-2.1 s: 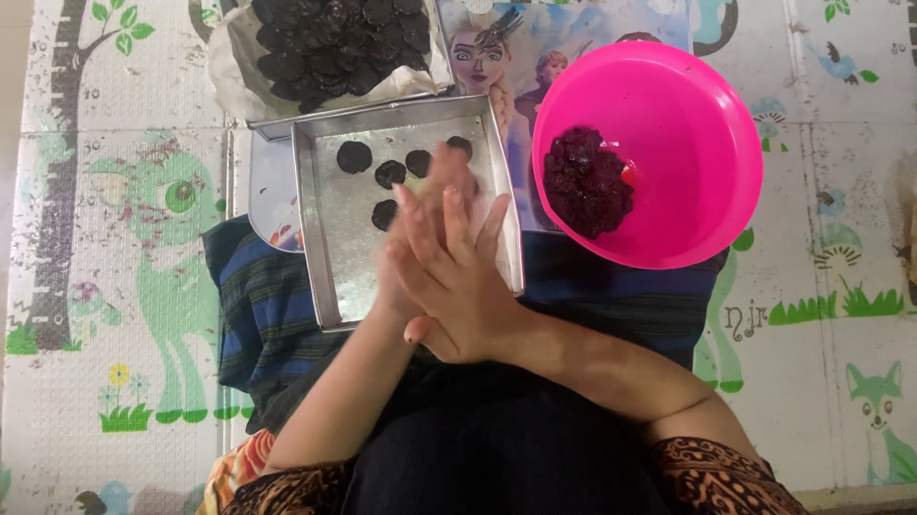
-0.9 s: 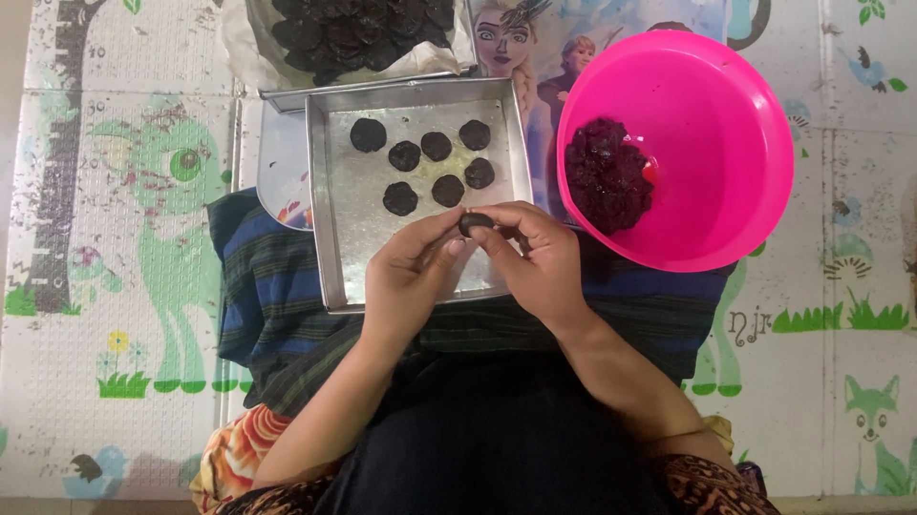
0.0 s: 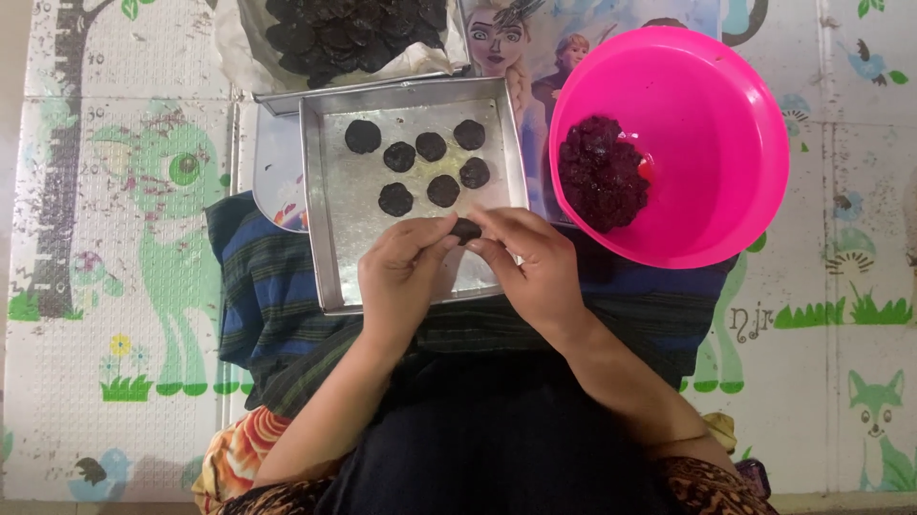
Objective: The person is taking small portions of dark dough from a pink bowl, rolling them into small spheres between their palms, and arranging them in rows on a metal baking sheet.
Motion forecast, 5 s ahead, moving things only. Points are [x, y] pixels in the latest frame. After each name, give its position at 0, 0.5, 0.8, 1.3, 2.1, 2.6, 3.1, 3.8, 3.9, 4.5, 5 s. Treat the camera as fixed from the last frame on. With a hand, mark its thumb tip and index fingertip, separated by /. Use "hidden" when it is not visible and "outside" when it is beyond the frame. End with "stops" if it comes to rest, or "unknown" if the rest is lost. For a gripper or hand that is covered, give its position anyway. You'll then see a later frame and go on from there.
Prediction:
left hand: [457, 239]/[455, 220] [455, 241]/[450, 222] [459, 243]/[450, 211] [449, 241]/[434, 195] [453, 248]/[423, 189] [449, 246]/[426, 192] [447, 236]/[449, 226] [451, 240]/[441, 220] [450, 240]/[445, 221] [444, 232]/[446, 219] [459, 233]/[447, 208]
right hand: [472, 234]/[466, 211] [474, 226]/[466, 212] [471, 227]/[466, 219] [467, 230]/[463, 220] [468, 230]/[463, 227] [469, 237]/[465, 221] [468, 241]/[463, 222] [483, 224]/[481, 200] [480, 227]/[480, 199] [473, 234]/[469, 217] [475, 229]/[466, 219]

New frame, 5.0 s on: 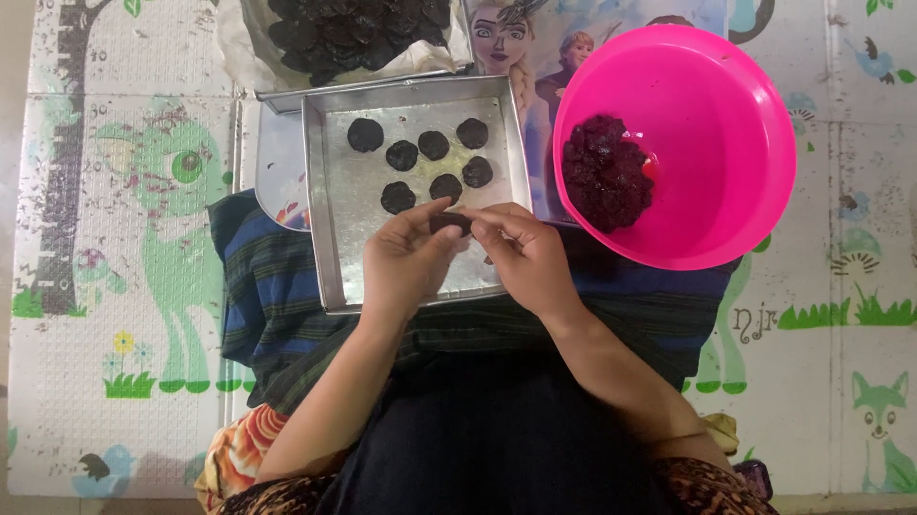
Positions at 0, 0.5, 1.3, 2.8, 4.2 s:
small dark dough piece: [450, 223] [416, 213] [368, 171] [372, 178] [372, 178]
left hand: [459, 230]/[448, 204] [421, 209]/[418, 201] [369, 155]/[363, 154] [454, 246]/[461, 226] [617, 144]/[636, 120]
right hand: [476, 226]/[466, 215] [512, 272]/[499, 245] [564, 289]/[550, 261] [633, 149]/[632, 124] [710, 173]/[718, 135]

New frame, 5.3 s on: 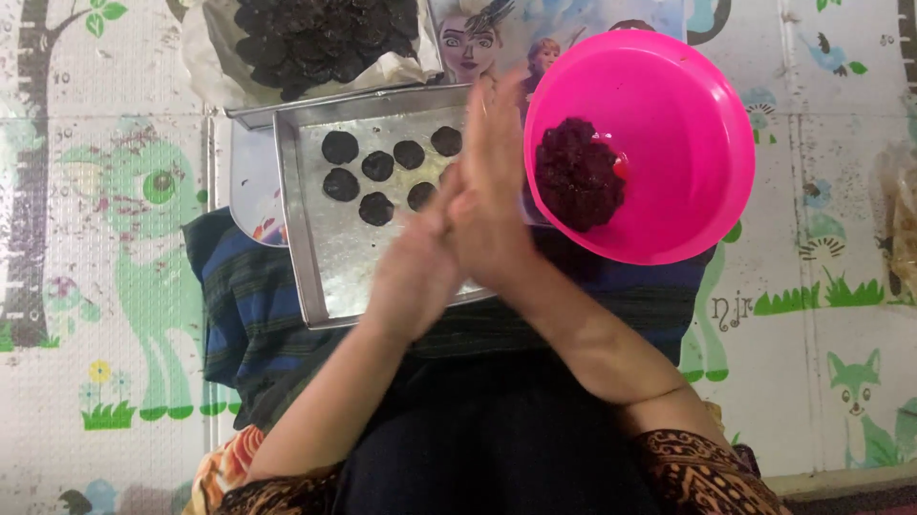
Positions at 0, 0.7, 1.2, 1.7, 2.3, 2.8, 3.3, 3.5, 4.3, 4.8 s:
left hand: [405, 211]/[454, 174] [369, 214]/[421, 156] [321, 204]/[358, 138] [358, 251]/[376, 175] [366, 208]/[419, 163] [353, 215]/[373, 156] [337, 215]/[371, 143] [383, 286]/[401, 201] [388, 228]/[436, 179] [421, 234]/[455, 208]
right hand: [449, 200]/[474, 101] [428, 198]/[444, 89] [364, 280]/[372, 185] [373, 357]/[341, 236] [409, 273]/[408, 157] [383, 304]/[375, 199] [380, 349]/[355, 270] [400, 307]/[378, 213] [407, 282]/[385, 190] [438, 189]/[440, 120]

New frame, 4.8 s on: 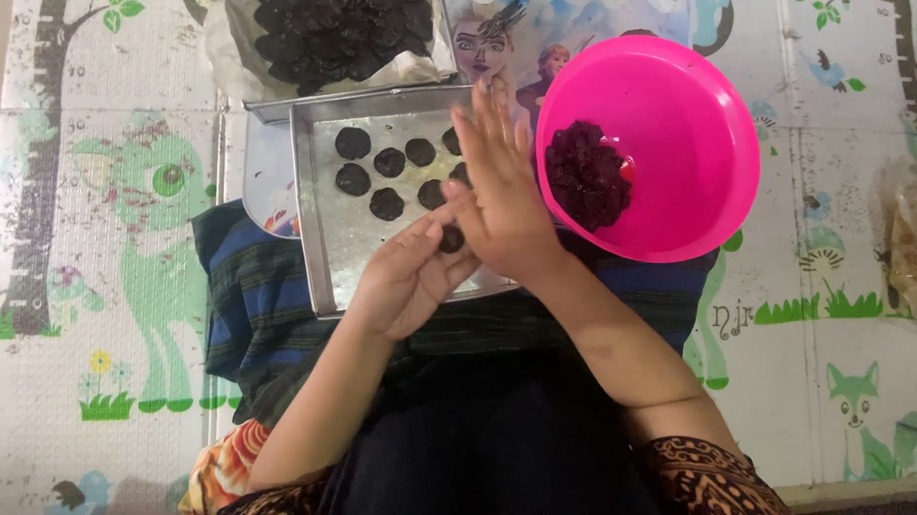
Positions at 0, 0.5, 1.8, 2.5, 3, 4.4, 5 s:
left hand: [432, 226]/[465, 202] [414, 223]/[418, 184] [464, 246]/[439, 201] [449, 241]/[461, 212] [450, 242]/[448, 202] [448, 243]/[425, 185] [449, 253]/[428, 200]
right hand: [449, 182]/[456, 113] [445, 248]/[439, 215] [468, 225]/[462, 219] [468, 233]/[463, 225] [466, 237]/[465, 227] [466, 237]/[464, 229] [464, 240]/[460, 234]

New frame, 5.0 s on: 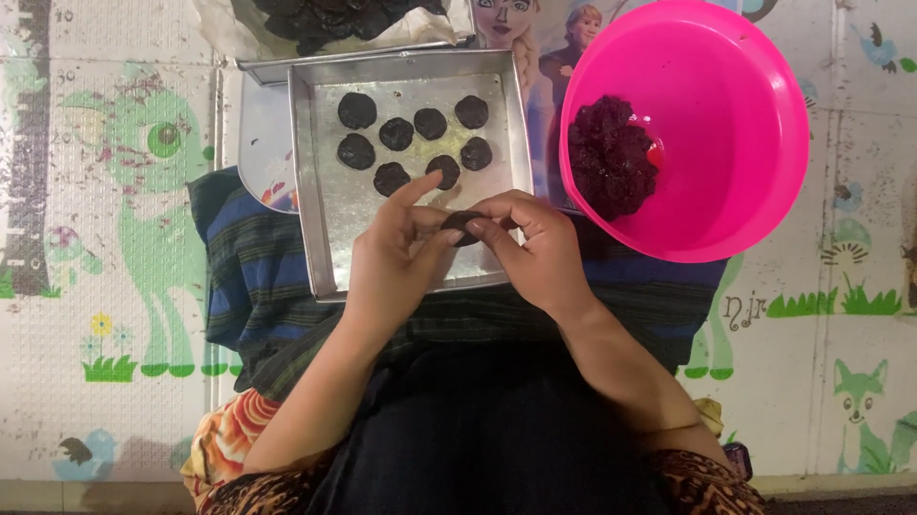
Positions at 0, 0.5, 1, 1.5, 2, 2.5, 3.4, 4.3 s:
small dark dough piece: [463, 225] [461, 218] [460, 219] [454, 221] [476, 220] [491, 199] stops
left hand: [453, 235]/[432, 176] [445, 225]/[410, 169] [446, 232]/[397, 165] [448, 231]/[431, 184] [475, 225]/[481, 205] [431, 156]/[434, 128] [463, 238]/[471, 221] [606, 197]/[598, 114]
right hand: [471, 221]/[466, 214] [464, 235]/[461, 221] [464, 235]/[461, 218] [471, 226]/[464, 209] [606, 293]/[595, 242] [705, 202]/[726, 152] [609, 194]/[611, 155] [654, 172]/[652, 134]

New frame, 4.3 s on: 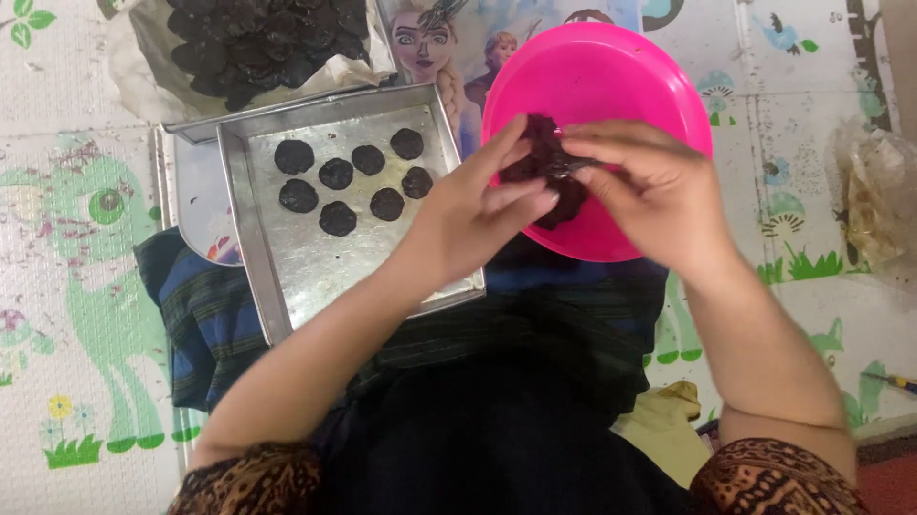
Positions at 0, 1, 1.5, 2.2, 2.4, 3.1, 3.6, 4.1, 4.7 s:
small dark dough piece: [565, 166] [587, 162] [638, 174] hidden hidden hidden hidden hidden hidden
left hand: [537, 207]/[519, 130] [562, 166]/[563, 135] [553, 163]/[547, 125] [345, 189]/[399, 172] [345, 219]/[368, 170] [320, 241]/[374, 196] [263, 226]/[309, 165] [307, 235]/[310, 187] [277, 243]/[351, 187]
right hand: [581, 177]/[570, 143] [615, 156]/[599, 139] [620, 164]/[613, 146] [376, 321]/[379, 198] [390, 202]/[409, 114] [354, 236]/[381, 120] [302, 338]/[291, 200] [281, 383]/[250, 269] [337, 288]/[327, 181]

